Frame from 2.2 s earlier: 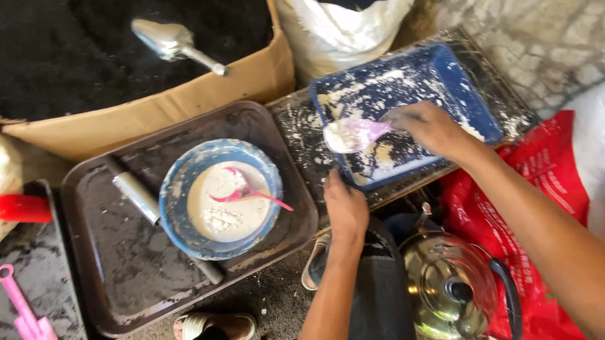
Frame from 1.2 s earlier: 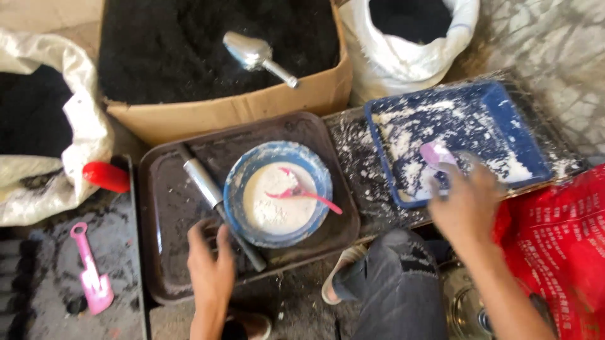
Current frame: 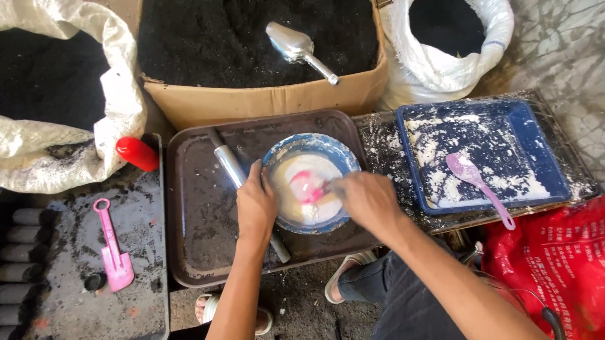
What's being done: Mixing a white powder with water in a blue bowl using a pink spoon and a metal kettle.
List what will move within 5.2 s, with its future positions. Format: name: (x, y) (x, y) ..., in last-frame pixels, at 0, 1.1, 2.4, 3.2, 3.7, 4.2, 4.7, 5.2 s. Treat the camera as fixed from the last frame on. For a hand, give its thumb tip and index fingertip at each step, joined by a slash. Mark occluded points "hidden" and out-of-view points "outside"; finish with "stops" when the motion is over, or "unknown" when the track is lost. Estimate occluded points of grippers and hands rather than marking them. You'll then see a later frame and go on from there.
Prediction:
bright pink plastic spoon: (314, 190) (323, 200) (321, 190) (343, 159) (305, 175) (336, 157) (331, 205) (341, 198)
right hand: (340, 190)/(335, 195) (350, 199)/(340, 206) (344, 202)/(334, 203) (361, 180)/(351, 176) (324, 198)/(318, 200) (365, 170)/(353, 171) (360, 217)/(349, 219) (400, 191)/(397, 182)

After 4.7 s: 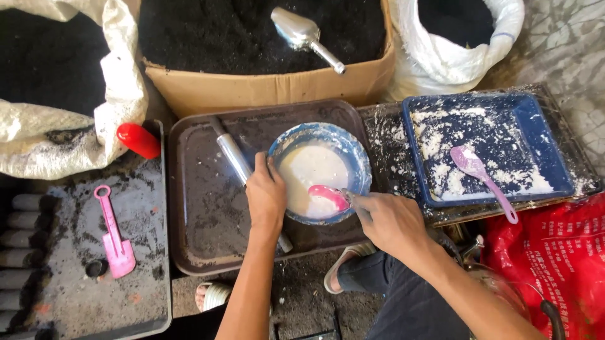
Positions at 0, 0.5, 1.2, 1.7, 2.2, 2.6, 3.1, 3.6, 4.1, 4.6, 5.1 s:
light purple plastic rice paddle: (481, 174) (481, 174) (547, 170) outside (368, 127) (314, 92) (331, 127) (325, 149) (331, 167) (346, 144) (267, 182)
bright pink plastic spoon: (334, 196) (344, 190) stops
blue rectangular plastic tray: (487, 148) (487, 148) (506, 149) (507, 131) (319, 118) (235, 74) (236, 68) (339, 78) (402, 82) (391, 84) (385, 74)
round blue mixing bowl: (319, 173) (320, 171) (329, 179) stops
left hand: (269, 162)/(272, 161) (276, 163)/(272, 161) (452, 160)/(418, 135) (424, 143)/(409, 126) (229, 156)/(224, 140) (129, 132)/(123, 124) (101, 118)/(90, 130) (226, 144)/(219, 143) (284, 144)/(293, 164) (278, 134)/(287, 150) (256, 139)/(241, 172)
right hand: (364, 209)/(352, 210) (405, 182)/(402, 174) (550, 206)/(550, 213) outside (410, 177)/(406, 159) (357, 145)/(349, 125) (366, 171)/(360, 151) (359, 192)/(353, 169) (363, 196)/(354, 175) (384, 193)/(377, 175) (333, 211)/(316, 191)

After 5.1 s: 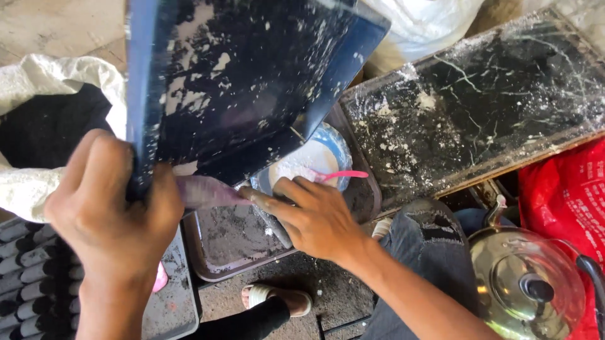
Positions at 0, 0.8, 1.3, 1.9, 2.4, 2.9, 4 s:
light purple plastic rice paddle: (219, 194) (311, 133) (472, 69) (519, 108) (505, 109) stops
bright pink plastic spoon: (336, 176) (336, 176) (336, 176) (336, 176) (336, 176) (336, 176) (276, 188)
blue rectangular plastic tray: (246, 85) (224, 99) (311, 76) (451, 103) stops
round blue mixing bowl: (304, 164) (304, 164) (304, 164) (304, 164) (304, 164) (304, 164) (288, 171)
left hand: (145, 170)/(118, 201) (130, 170)/(108, 206) (274, 128)/(264, 110) (410, 135)/(397, 144) (248, 234)/(262, 231) (219, 253)/(232, 255) (257, 196)/(250, 190)
right hand: (280, 208)/(249, 195) (351, 167)/(337, 153) (499, 107)/(500, 94) (524, 126)/(545, 109) (334, 251)/(315, 239) (298, 247)/(283, 230) (319, 184)/(318, 187)

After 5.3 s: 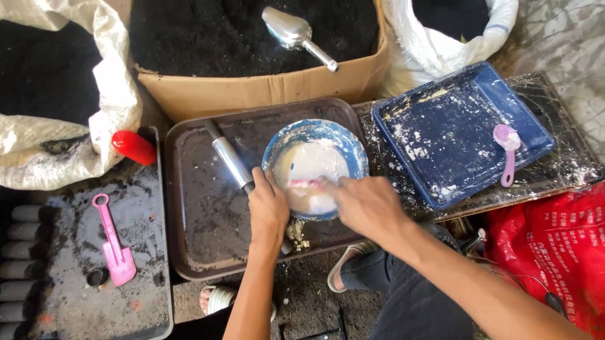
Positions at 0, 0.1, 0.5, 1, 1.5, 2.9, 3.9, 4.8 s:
bright pink plastic spoon: (309, 184) (335, 156) (322, 180) (330, 160) (315, 200) (335, 165) (311, 174) (322, 163)
right hand: (346, 191)/(324, 186) (361, 175)/(341, 166) (346, 202)/(333, 188) (347, 159)/(349, 168) (328, 200)/(333, 204) (346, 165)/(352, 167) (332, 169)/(335, 174) (331, 174)/(325, 157)

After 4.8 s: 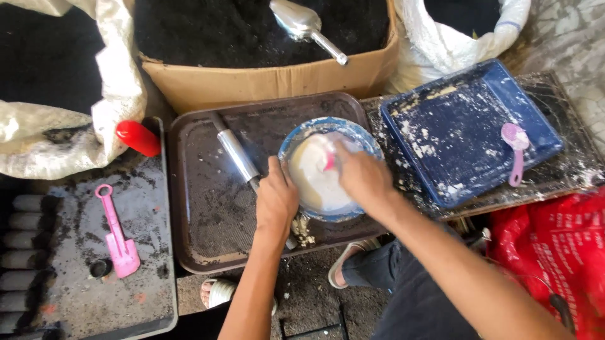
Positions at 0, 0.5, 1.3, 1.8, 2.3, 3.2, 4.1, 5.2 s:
bright pink plastic spoon: (330, 160) (356, 147) (345, 140) (328, 195) (345, 148) (325, 139) (341, 143) (333, 182)
right hand: (341, 170)/(334, 153) (379, 151)/(368, 147) (365, 148)/(354, 142) (357, 193)/(337, 191) (364, 163)/(352, 157) (343, 150)/(328, 144) (364, 142)/(349, 140) (356, 192)/(341, 184)

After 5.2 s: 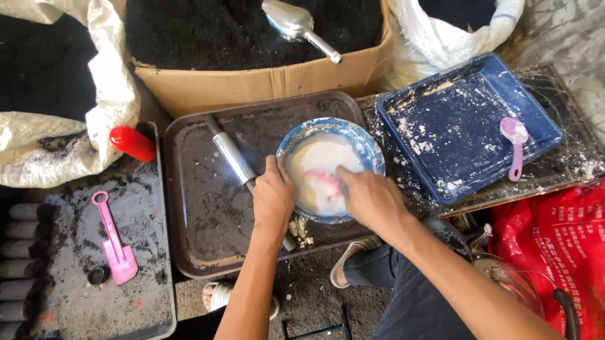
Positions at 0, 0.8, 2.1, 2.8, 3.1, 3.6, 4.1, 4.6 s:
bright pink plastic spoon: (327, 180) (311, 169) (344, 192) (326, 185) (358, 170) (358, 198) (318, 174) (364, 156)
left hand: (280, 161)/(281, 166) (283, 162)/(283, 167) (283, 163)/(281, 167) (284, 163)/(281, 166) (286, 164)/(282, 165) (289, 169)/(285, 167) (286, 174)/(284, 173) (287, 176)/(284, 177)
right hand: (351, 190)/(336, 182) (337, 173)/(317, 172) (369, 187)/(355, 186) (342, 186)/(334, 188) (392, 184)/(376, 169) (386, 199)/(385, 196) (348, 179)/(350, 196) (383, 175)/(385, 176)

